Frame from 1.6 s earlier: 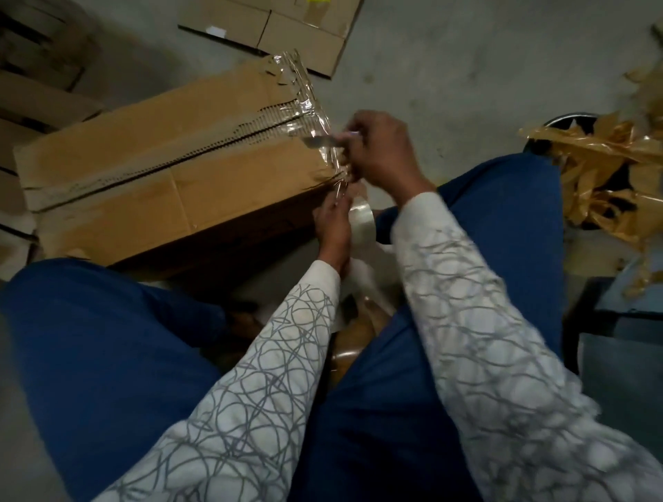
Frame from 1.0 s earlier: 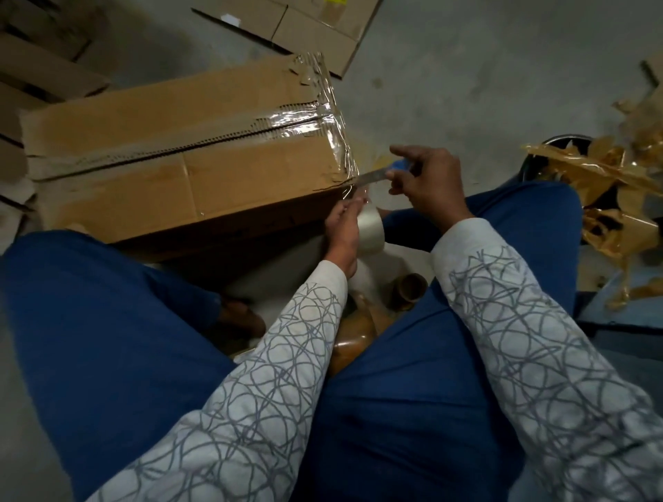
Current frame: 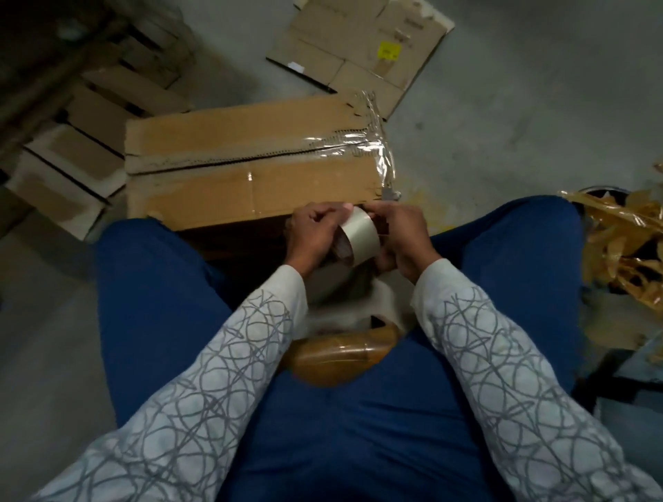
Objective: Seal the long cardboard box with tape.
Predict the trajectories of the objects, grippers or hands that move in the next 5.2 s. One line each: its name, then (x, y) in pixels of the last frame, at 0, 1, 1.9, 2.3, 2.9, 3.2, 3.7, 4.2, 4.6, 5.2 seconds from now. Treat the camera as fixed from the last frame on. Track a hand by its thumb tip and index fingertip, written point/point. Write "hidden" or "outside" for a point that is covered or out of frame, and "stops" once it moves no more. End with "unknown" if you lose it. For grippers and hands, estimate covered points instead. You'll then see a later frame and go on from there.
roll of clear tape: (355, 236) (235, 214) (217, 261) (190, 250) (172, 253) (167, 243) (163, 240) (163, 244) (163, 258) (211, 293)
blue-handled cutter blade: (388, 196) (240, 187) (218, 234) (198, 223) (192, 228) hidden hidden hidden hidden hidden
left hand: (348, 205)/(345, 205) (220, 183)/(218, 180) (210, 232)/(181, 235) (191, 219)/(185, 221) (162, 134)/(163, 136) (168, 138)/(167, 141) (166, 136)/(167, 141) (157, 135)/(158, 140) (181, 138)/(193, 152) (181, 135)/(193, 150)
right hand: (370, 210)/(362, 212) (211, 201)/(227, 210) (205, 268)/(213, 258) (177, 247)/(184, 253) (163, 227)/(180, 252) (153, 211)/(180, 235) (152, 211)/(179, 234) (151, 214)/(182, 236) (144, 238)/(181, 253) (206, 265)/(219, 285)

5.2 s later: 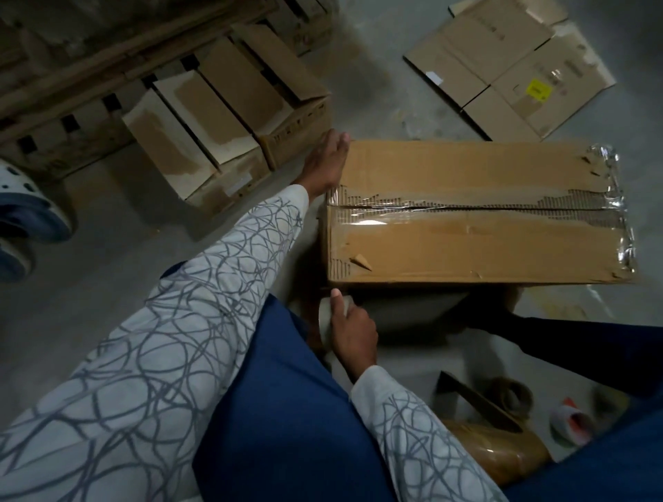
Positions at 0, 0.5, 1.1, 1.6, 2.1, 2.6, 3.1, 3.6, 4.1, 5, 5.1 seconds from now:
roll of clear tape: (330, 319) (336, 316) (343, 312) (332, 325) (337, 330) (339, 334) (330, 339) (296, 304) (402, 308) (449, 328) (450, 329)
blue-handled cutter blade: hidden hidden hidden (403, 302) (391, 279) (347, 289) (325, 273) (305, 259) (447, 275) (495, 296) (497, 296)
left hand: (347, 135)/(347, 151) (340, 221)/(317, 210) (336, 242)/(333, 246) (338, 293)/(346, 300) (348, 309)/(337, 314) (345, 308)/(336, 315) (330, 316)/(327, 322) (283, 282)/(282, 282) (393, 279)/(389, 273) (434, 300)/(436, 295) (437, 300)/(438, 295)
right hand: (338, 289)/(335, 308) (333, 299)/(333, 312) (337, 327)/(332, 329) (373, 323)/(356, 321) (397, 295)/(404, 278) (361, 301)/(363, 281) (372, 294)/(376, 279) (333, 291)/(333, 267) (406, 299)/(428, 293) (450, 322)/(473, 310) (452, 321)/(473, 309)

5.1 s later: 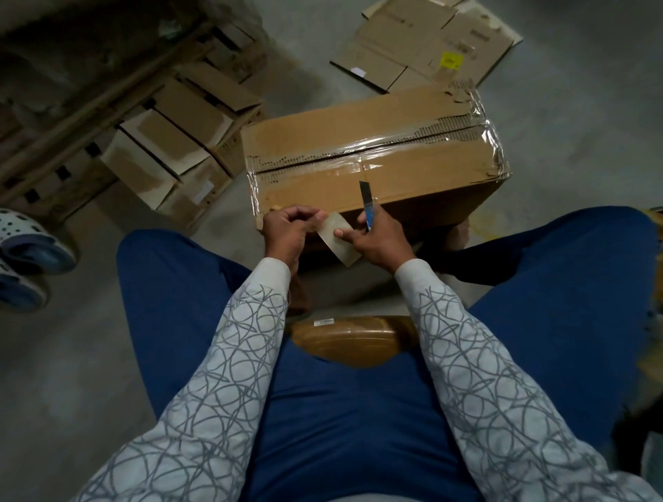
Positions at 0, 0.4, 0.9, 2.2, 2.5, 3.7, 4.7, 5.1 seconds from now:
long brown cardboard box: (373, 160) (373, 160) (371, 165) (367, 160) (367, 181) (353, 127) (371, 118) (368, 131)
roll of clear tape: (339, 239) (313, 240) (265, 226) (222, 204) (204, 187) (322, 227) (305, 238) (339, 266)
blue-handled cutter blade: (368, 205) (368, 198) (387, 188) (547, 134) (561, 130) (377, 174) (374, 69) (392, 184)
left hand: (322, 218)/(320, 213) (305, 223)/(301, 218) (244, 219)/(241, 206) (234, 185)/(231, 201) (242, 198)/(230, 180) (313, 221)/(311, 217) (291, 189)/(293, 193) (328, 223)/(326, 229)
right hand: (335, 230)/(357, 222) (342, 214)/(358, 220) (365, 201)/(377, 207) (494, 151)/(519, 142) (501, 135)/(523, 132) (367, 147)/(368, 159) (339, 88)/(347, 87) (375, 209)/(389, 205)

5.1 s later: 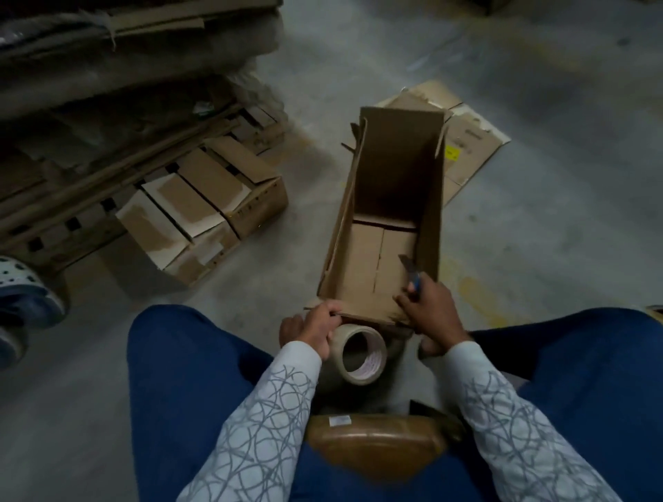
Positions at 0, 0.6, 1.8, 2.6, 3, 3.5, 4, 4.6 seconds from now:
long brown cardboard box: (388, 223) (394, 240) (397, 229) (404, 230) (404, 230) (404, 230) (404, 230) (398, 223)
roll of clear tape: (356, 354) (322, 349) (324, 336) (344, 328) (366, 324) (364, 333) (372, 313) (475, 273)
blue-handled cutter blade: (411, 274) (449, 277) (381, 287) (370, 275) (386, 279) hidden hidden hidden
left hand: (348, 308)/(344, 312) (342, 292)/(339, 317) (331, 273)/(326, 295) (348, 302)/(348, 293) (358, 295)/(353, 290) (369, 294)/(362, 288) (370, 296)/(351, 283) (381, 331)/(387, 312)
right hand: (393, 297)/(408, 294) (427, 299)/(443, 297) (369, 311)/(381, 301) (352, 299)/(358, 293) (359, 324)/(368, 308) (381, 292)/(384, 304) (379, 298)/(386, 307) (470, 277)/(463, 288)

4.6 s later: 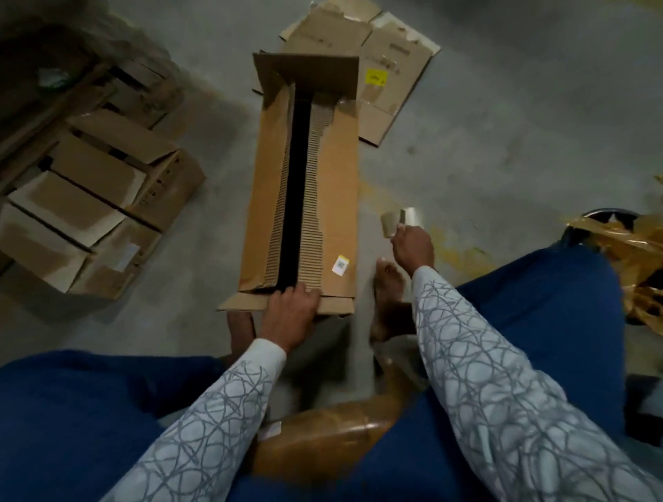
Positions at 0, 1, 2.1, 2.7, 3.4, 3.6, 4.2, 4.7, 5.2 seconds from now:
long brown cardboard box: (302, 186) (228, 250) (177, 276) (304, 220) (222, 236) (209, 231) (204, 234) (219, 232) (231, 238)
roll of clear tape: (409, 219) hidden (367, 191) stops
left hand: (312, 312)/(317, 288) (134, 292)/(143, 285) (170, 248)/(61, 227) (302, 217)/(225, 119) (255, 304)/(231, 276) (263, 291)/(225, 268) (230, 293)/(241, 308) (228, 308)/(193, 293) (258, 354)/(210, 289)
right hand: (402, 227)/(398, 239) (306, 181)/(310, 133) (258, 246)/(269, 214) (404, 248)/(378, 251) (306, 281)/(334, 267) (281, 252)/(291, 230) (257, 288)/(278, 232) (340, 237)/(359, 233) (340, 241)/(347, 235)

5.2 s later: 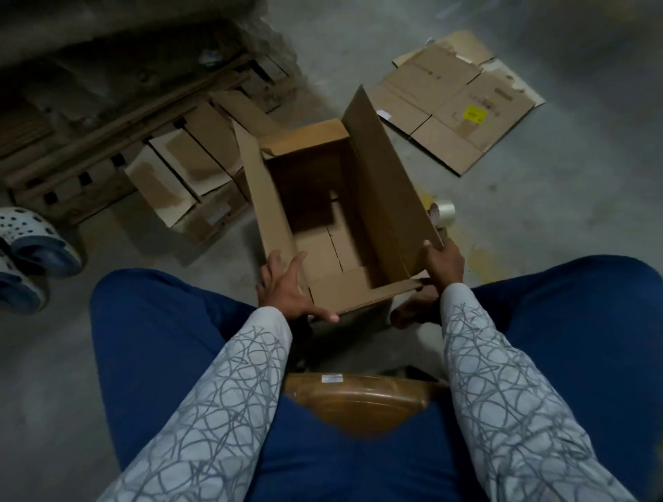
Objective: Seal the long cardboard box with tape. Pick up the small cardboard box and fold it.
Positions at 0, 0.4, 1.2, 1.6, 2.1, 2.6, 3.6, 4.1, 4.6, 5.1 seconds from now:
long brown cardboard box: (337, 212) (327, 213) (331, 216) (332, 209) (341, 214) (355, 194) (331, 65) (331, 72) (333, 90) (333, 90)
left hand: (334, 315)/(305, 250) (311, 270)/(282, 245) (359, 320)/(350, 277) (347, 298)/(324, 259) (335, 310)/(312, 262) (325, 283)/(325, 246) (304, 98)/(297, 89) (307, 95)/(301, 93) (406, 135)/(396, 129) (404, 136)/(401, 138)
right hand: (425, 242)/(430, 240) (394, 240)/(401, 232) (358, 303)/(356, 272) (350, 293)/(361, 262) (367, 301)/(377, 263) (372, 272)/(380, 242) (300, 127)/(307, 98) (307, 127)/(303, 112) (405, 149)/(405, 148) (435, 121)/(427, 132)

